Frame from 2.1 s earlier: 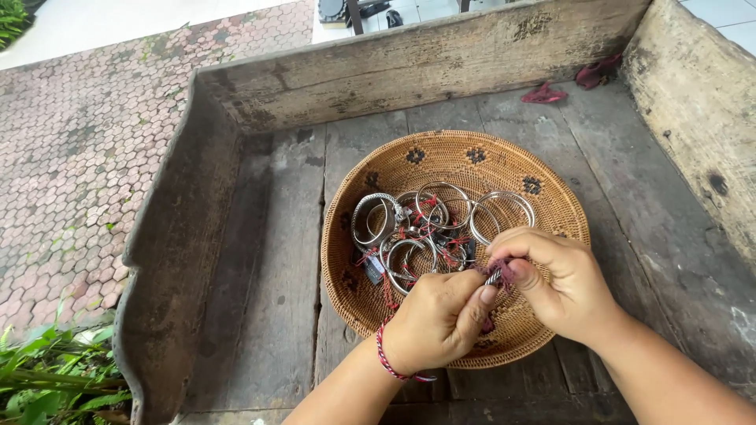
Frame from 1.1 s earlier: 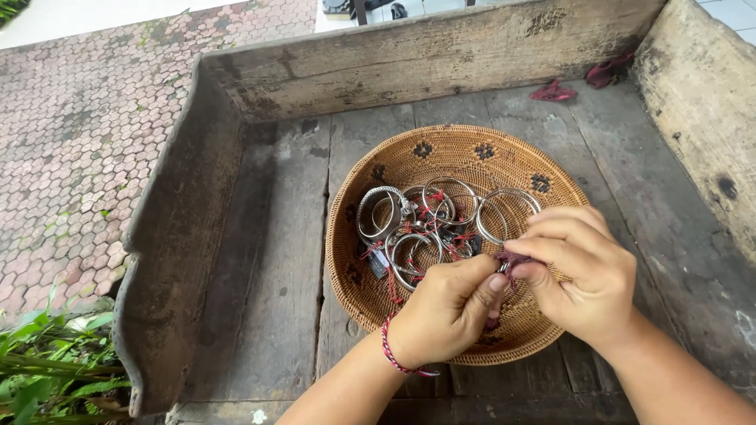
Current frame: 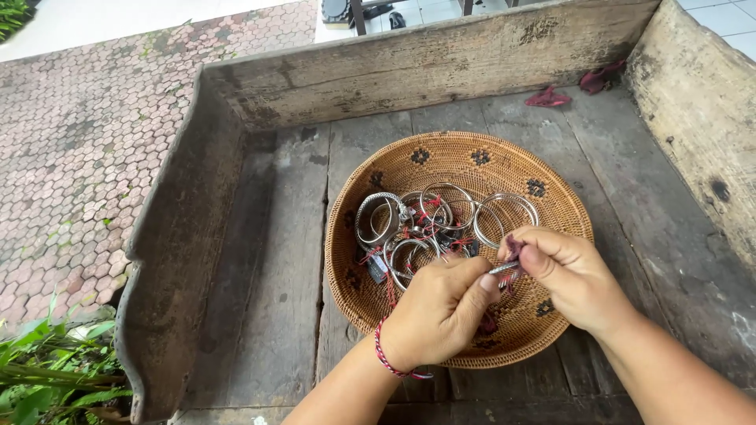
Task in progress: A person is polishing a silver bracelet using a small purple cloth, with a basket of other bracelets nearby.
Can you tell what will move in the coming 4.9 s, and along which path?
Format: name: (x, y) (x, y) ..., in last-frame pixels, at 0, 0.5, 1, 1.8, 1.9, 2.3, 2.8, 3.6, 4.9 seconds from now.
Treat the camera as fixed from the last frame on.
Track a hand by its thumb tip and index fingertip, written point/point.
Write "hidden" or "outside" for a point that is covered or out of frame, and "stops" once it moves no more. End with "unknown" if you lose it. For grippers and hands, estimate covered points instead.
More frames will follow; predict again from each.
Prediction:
twisted silver bracelet: (502, 272) (502, 269) (514, 289) (494, 268) (480, 252) (482, 263) (481, 267) (498, 269) (508, 280)
small purple cloth: (514, 249) (527, 245) (521, 232) (518, 254) (529, 243) (505, 262) (517, 266) (501, 258) (516, 252)
left hand: (493, 278)/(487, 301) (482, 266)/(480, 290) (496, 288)/(507, 287) (467, 251)/(474, 274) (456, 244)/(466, 266) (491, 273)/(480, 281) (499, 278)/(487, 283) (486, 273)/(494, 290) (490, 280)/(492, 293)
right hand: (525, 251)/(503, 261) (542, 256)/(528, 226) (530, 226)/(517, 239) (524, 262)/(517, 247) (537, 245)/(525, 231) (512, 269)/(511, 257) (523, 272)/(521, 252) (513, 270)/(500, 248) (530, 244)/(502, 255)

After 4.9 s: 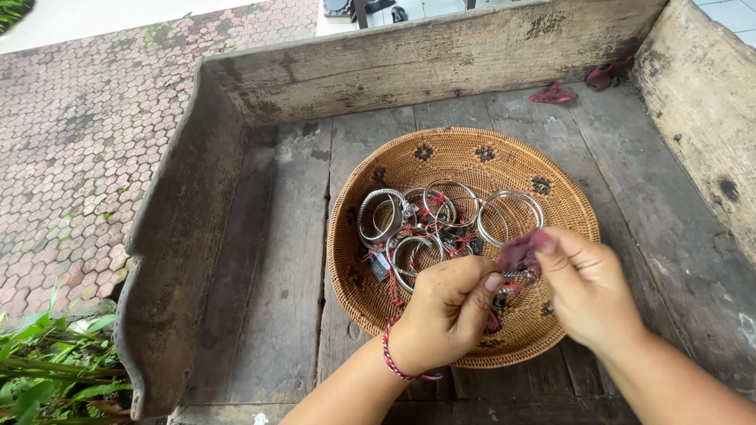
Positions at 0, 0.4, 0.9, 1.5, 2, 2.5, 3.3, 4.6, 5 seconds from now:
small purple cloth: (521, 251) (511, 266) (518, 263) (532, 244) (522, 256) (515, 271) (506, 272) (512, 257) (503, 267)
left hand: (495, 280)/(497, 293) (499, 273)/(484, 291) (488, 269)/(497, 280) (493, 279)/(495, 286) (504, 293)/(511, 294) (497, 282)/(497, 285) (498, 278)/(496, 289) (500, 278)/(504, 272) (497, 280)/(496, 281)
right hand: (535, 243)/(506, 254) (515, 264)/(508, 271) (528, 269)/(514, 253) (556, 236)/(535, 257) (536, 240)/(521, 265) (522, 271)/(516, 285) (517, 270)/(511, 275) (520, 256)/(509, 257) (508, 279)/(498, 260)

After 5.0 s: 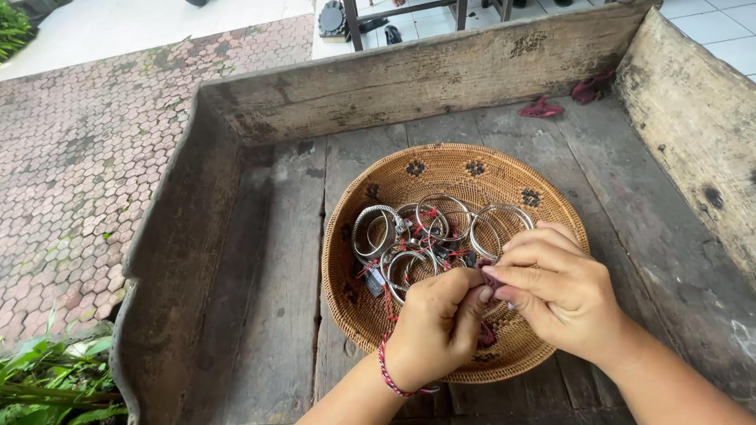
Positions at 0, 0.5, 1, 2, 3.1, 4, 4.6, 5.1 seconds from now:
twisted silver bracelet: (491, 297) (492, 286) (489, 292) (500, 284) (499, 290) (494, 289) (500, 287) (490, 284)
small purple cloth: (491, 280) (500, 273) (494, 280) (516, 252) (523, 247) (498, 273) (503, 260) (494, 269)
right hand: (496, 292)/(486, 273) (515, 272)/(498, 270) (502, 280)/(495, 271) (534, 252)/(509, 249) (537, 253)/(531, 248) (509, 273)/(504, 272) (515, 254)/(514, 269) (503, 274)/(497, 264)

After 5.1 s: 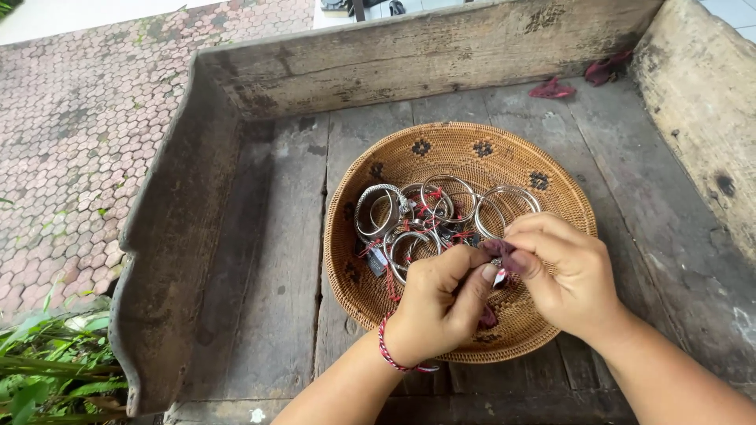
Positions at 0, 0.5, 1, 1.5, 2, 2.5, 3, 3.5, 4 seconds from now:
small purple cloth: (501, 253) (505, 259) (502, 259) (523, 246) (507, 252) (511, 253) (505, 258) (504, 265) (502, 273)
left hand: (493, 271)/(495, 278) (496, 273)/(476, 297) (482, 261)/(465, 295) (469, 255)/(462, 293) (482, 264)/(483, 291) (491, 271)/(471, 300) (500, 281)/(479, 304) (500, 285)/(468, 308) (501, 285)/(477, 305)
right hand: (511, 258)/(504, 248) (517, 263)/(519, 261) (514, 264)/(504, 250) (530, 246)/(503, 237) (525, 260)/(503, 239) (529, 249)/(505, 251) (517, 252)/(496, 258) (512, 262)/(502, 274) (514, 282)/(504, 280)

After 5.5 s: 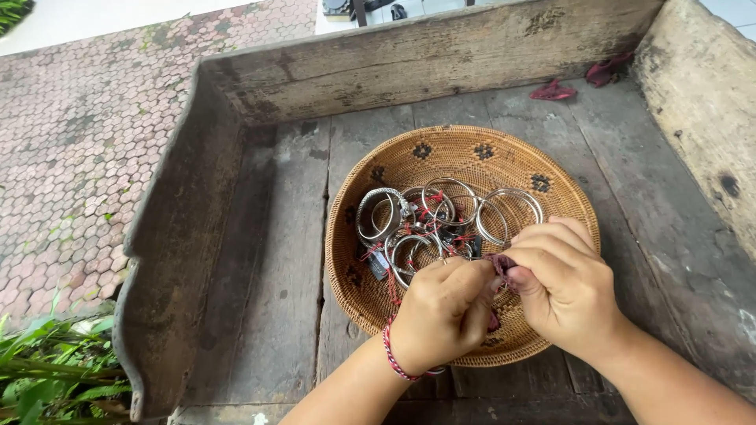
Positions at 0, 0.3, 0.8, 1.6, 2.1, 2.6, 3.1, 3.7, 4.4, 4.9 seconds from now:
twisted silver bracelet: (501, 283) (512, 279) (513, 277) (477, 233) (501, 280) (503, 279) (499, 271) (513, 265) (498, 280) (511, 271)
small purple cloth: (502, 267) (523, 247) (518, 247) (486, 283) (512, 269) (515, 270) (507, 265) (544, 229) (501, 263) (530, 236)
left hand: (492, 282)/(494, 279) (486, 287)/(497, 286) (492, 282)/(497, 282) (459, 243)/(472, 246) (498, 284)/(498, 294) (497, 278)/(502, 288) (493, 270)/(498, 284) (495, 271)/(487, 295) (486, 276)/(469, 300) (492, 270)/(483, 299)
right hand: (510, 271)/(503, 264) (538, 237)/(520, 254) (531, 234)/(510, 246) (498, 292)/(489, 280) (523, 277)/(526, 269) (522, 269)/(516, 263) (514, 268)/(503, 248) (565, 238)/(537, 222) (514, 264)/(497, 244) (548, 226)/(515, 238)

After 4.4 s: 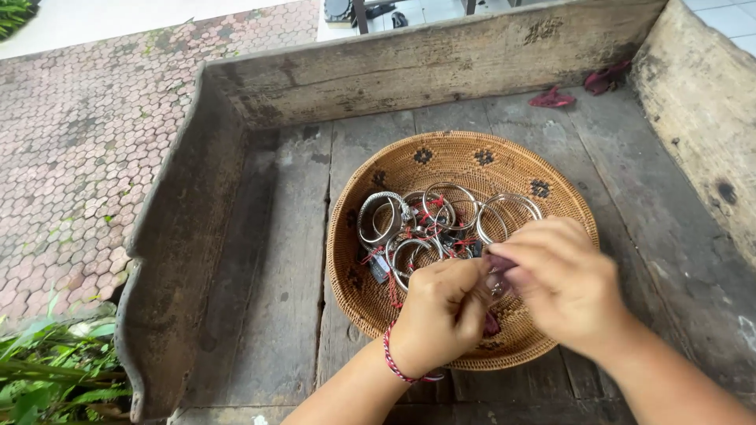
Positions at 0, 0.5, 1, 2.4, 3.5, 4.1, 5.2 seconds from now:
twisted silver bracelet: (497, 283) (510, 275) (512, 270) (490, 269) (501, 292) (474, 264) (491, 284)
small purple cloth: (500, 267) (529, 241) (537, 235) (530, 242) (523, 301) (536, 242) (505, 278)
left hand: (485, 280)/(469, 303) (491, 274)/(482, 302) (490, 270)/(495, 292) (470, 261)/(471, 278) (488, 276)/(485, 291) (455, 252)/(454, 273) (481, 269)/(482, 286)
right hand: (513, 268)/(496, 248) (546, 231)/(514, 243) (547, 232)/(518, 238) (547, 244)/(523, 248) (522, 306)/(509, 311) (536, 248)/(524, 250) (496, 289)/(516, 303)

